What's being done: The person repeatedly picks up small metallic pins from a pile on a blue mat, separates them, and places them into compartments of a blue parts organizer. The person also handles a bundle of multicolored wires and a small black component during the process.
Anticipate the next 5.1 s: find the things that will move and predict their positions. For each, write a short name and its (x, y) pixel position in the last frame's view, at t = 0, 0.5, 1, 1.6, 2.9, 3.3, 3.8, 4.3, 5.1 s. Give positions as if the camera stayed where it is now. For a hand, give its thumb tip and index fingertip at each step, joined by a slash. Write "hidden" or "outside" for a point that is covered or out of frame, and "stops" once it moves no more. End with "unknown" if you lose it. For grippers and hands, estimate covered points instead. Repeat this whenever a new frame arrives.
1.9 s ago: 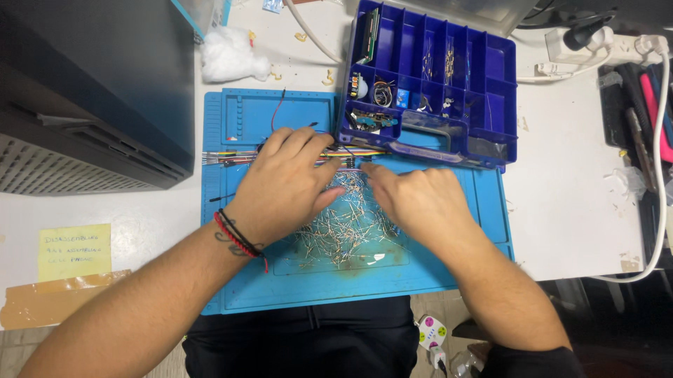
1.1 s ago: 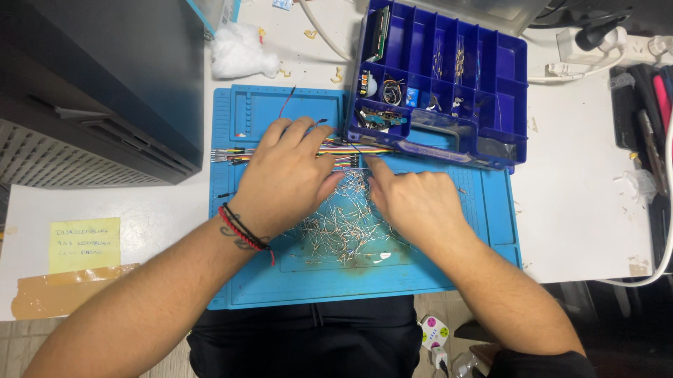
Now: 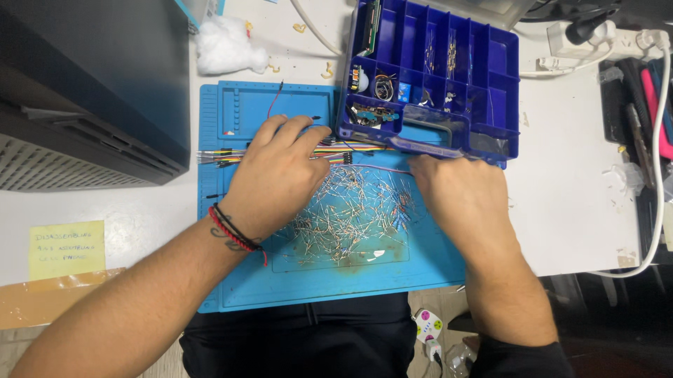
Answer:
small blue component with wire leads: hidden hidden hidden hidden hidden hidden (401, 216) (405, 218) (464, 123)
left hand: (324, 169)/(320, 165) (323, 172)/(321, 162) (325, 169)/(318, 161) (338, 171)/(319, 162) (343, 167)/(337, 153) (344, 171)/(340, 159) (345, 174)/(343, 164) (347, 177)/(336, 169) (310, 142)/(335, 128)
right hand: (420, 170)/(420, 165) (411, 173)/(418, 171) (405, 179)/(410, 188) (538, 75)/(538, 75) (561, 101)/(558, 91) (459, 189)/(460, 184) (411, 224)/(402, 206) (413, 225)/(412, 221) (505, 55)/(514, 30)

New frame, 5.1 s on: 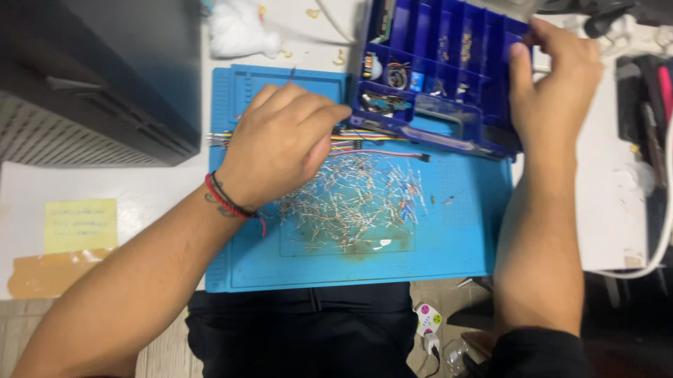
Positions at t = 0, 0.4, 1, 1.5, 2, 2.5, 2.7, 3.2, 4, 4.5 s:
small blue component with wire leads: (475, 114) (512, 61) stops
small component with thin metal leads: hidden hidden (313, 186) (352, 141) (359, 139) (358, 142) (358, 143) (362, 146) (356, 148) (362, 151)
left hand: (320, 129)/(345, 115) (269, 67)/(280, 56) (289, 85)/(301, 78) (343, 144)/(344, 128) (351, 142)/(350, 138) (355, 149)/(356, 141) (353, 148)/(356, 143) (354, 148)/(353, 147) (349, 150)/(354, 149) (357, 154)/(360, 149)
right hand: (518, 47)/(529, 22) (326, 231)/(314, 176) (316, 188)/(318, 186) (360, 148)/(363, 140) (359, 145)/(368, 129) (369, 138)/(368, 136) (367, 143)/(368, 139) (373, 145)/(373, 145) (360, 146)/(365, 145) (364, 147)/(369, 148)

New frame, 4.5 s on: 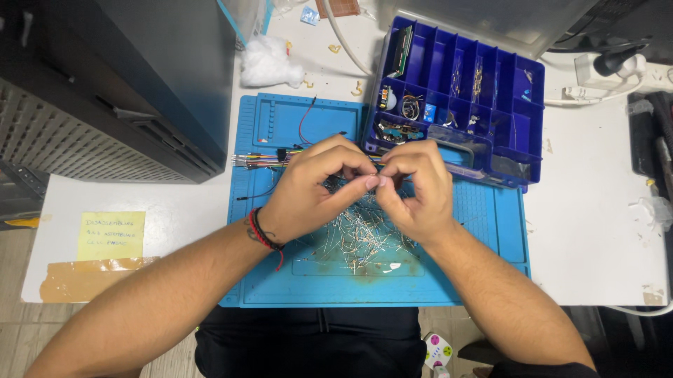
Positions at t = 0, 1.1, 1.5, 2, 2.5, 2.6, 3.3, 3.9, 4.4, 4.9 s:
small component with thin metal leads: (379, 175) (377, 170) (374, 171) (395, 174) (374, 168) (374, 168) (377, 168) (505, 83) hidden hidden
left hand: (374, 178)/(377, 174) (364, 169)/(375, 165) (363, 167)/(371, 166) (360, 160)/(367, 155) (365, 168)/(373, 166) (365, 170)/(375, 168) (369, 172)/(377, 169) (368, 170)/(370, 168) (355, 165)/(369, 164) (290, 140)/(322, 139)
right hand: (381, 172)/(385, 173) (373, 173)/(380, 165) (378, 171)/(381, 171) (406, 167)/(402, 172) (380, 168)/(380, 163) (383, 165)/(379, 165) (385, 169)/(382, 163) (499, 90)/(521, 78) (529, 60)/(544, 31) (337, 218)/(326, 188)

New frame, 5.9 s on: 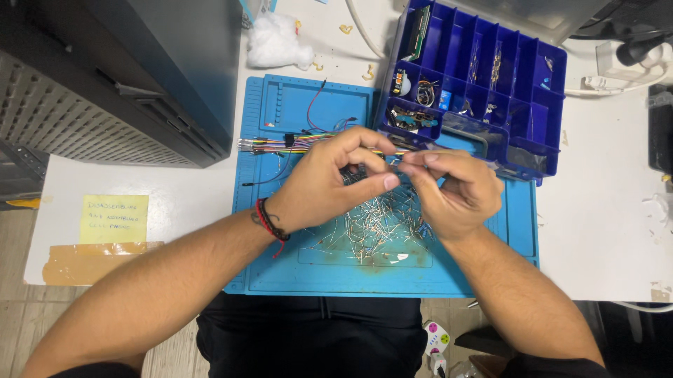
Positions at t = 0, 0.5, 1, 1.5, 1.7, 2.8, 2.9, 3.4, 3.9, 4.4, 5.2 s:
small component with thin metal leads: (400, 158) (394, 160) (396, 164) (398, 160) (396, 161) (387, 162) (387, 163) (386, 165) (381, 160) (385, 154) (395, 165)
left hand: (395, 182)/(392, 154) (389, 162)/(395, 157) (389, 165)/(397, 161) (371, 141)/(379, 130) (392, 168)/(396, 158) (382, 163)/(382, 165) (381, 162)/(383, 164) (379, 160)/(378, 166) (374, 157)/(374, 158) (382, 163)/(386, 153) (384, 168)/(385, 164)
right hand: (405, 160)/(430, 162) (388, 165)/(400, 153) (404, 159)/(400, 160) (407, 152)/(402, 152) (402, 157)/(400, 157) (393, 161)/(391, 156) (392, 160)/(389, 159) (392, 161)/(389, 162) (431, 153)/(427, 150) (374, 180)/(392, 155) (405, 159)/(405, 161)

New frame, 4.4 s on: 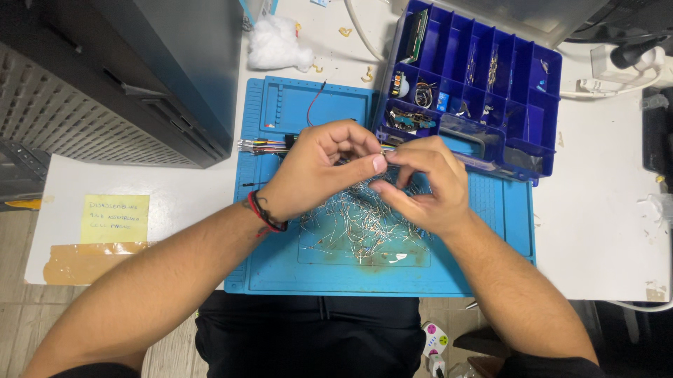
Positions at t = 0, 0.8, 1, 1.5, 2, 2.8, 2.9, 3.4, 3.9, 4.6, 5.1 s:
small component with thin metal leads: (383, 154) (392, 165) (407, 160) (510, 68) hidden hidden hidden hidden hidden hidden hidden
left hand: (380, 163)/(383, 153) (382, 167)/(382, 163) (379, 155)/(380, 152) (365, 131)/(360, 137) (354, 165)/(349, 161) (362, 191)/(361, 183) (372, 184)/(368, 180) (380, 160)/(389, 154) (381, 165)/(385, 163) (384, 164)/(392, 164) (387, 164)/(392, 164)
right hand: (372, 180)/(389, 155) (402, 158)/(402, 161) (414, 147)/(413, 156) (519, 79)/(519, 83) (520, 75)/(530, 52) (401, 156)/(390, 150) (399, 161)/(390, 155) (381, 176)/(393, 166) (394, 155)/(396, 157) (392, 161)/(393, 162) (391, 160)/(395, 165)

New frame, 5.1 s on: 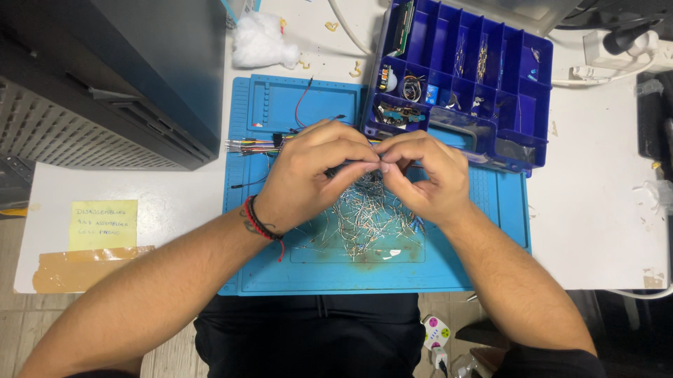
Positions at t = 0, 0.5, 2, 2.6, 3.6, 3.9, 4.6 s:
left hand: (375, 160)/(379, 160) (377, 160)/(382, 156) (366, 153)/(373, 147) (362, 155)/(371, 150) (363, 153)/(369, 153) (366, 157)/(371, 155) (368, 157)/(374, 155)
right hand: (379, 156)/(384, 161) (381, 155)/(385, 158) (382, 151)/(388, 143) (381, 147)/(379, 150) (379, 151)/(378, 154) (379, 155)/(378, 158) (382, 153)/(385, 154)

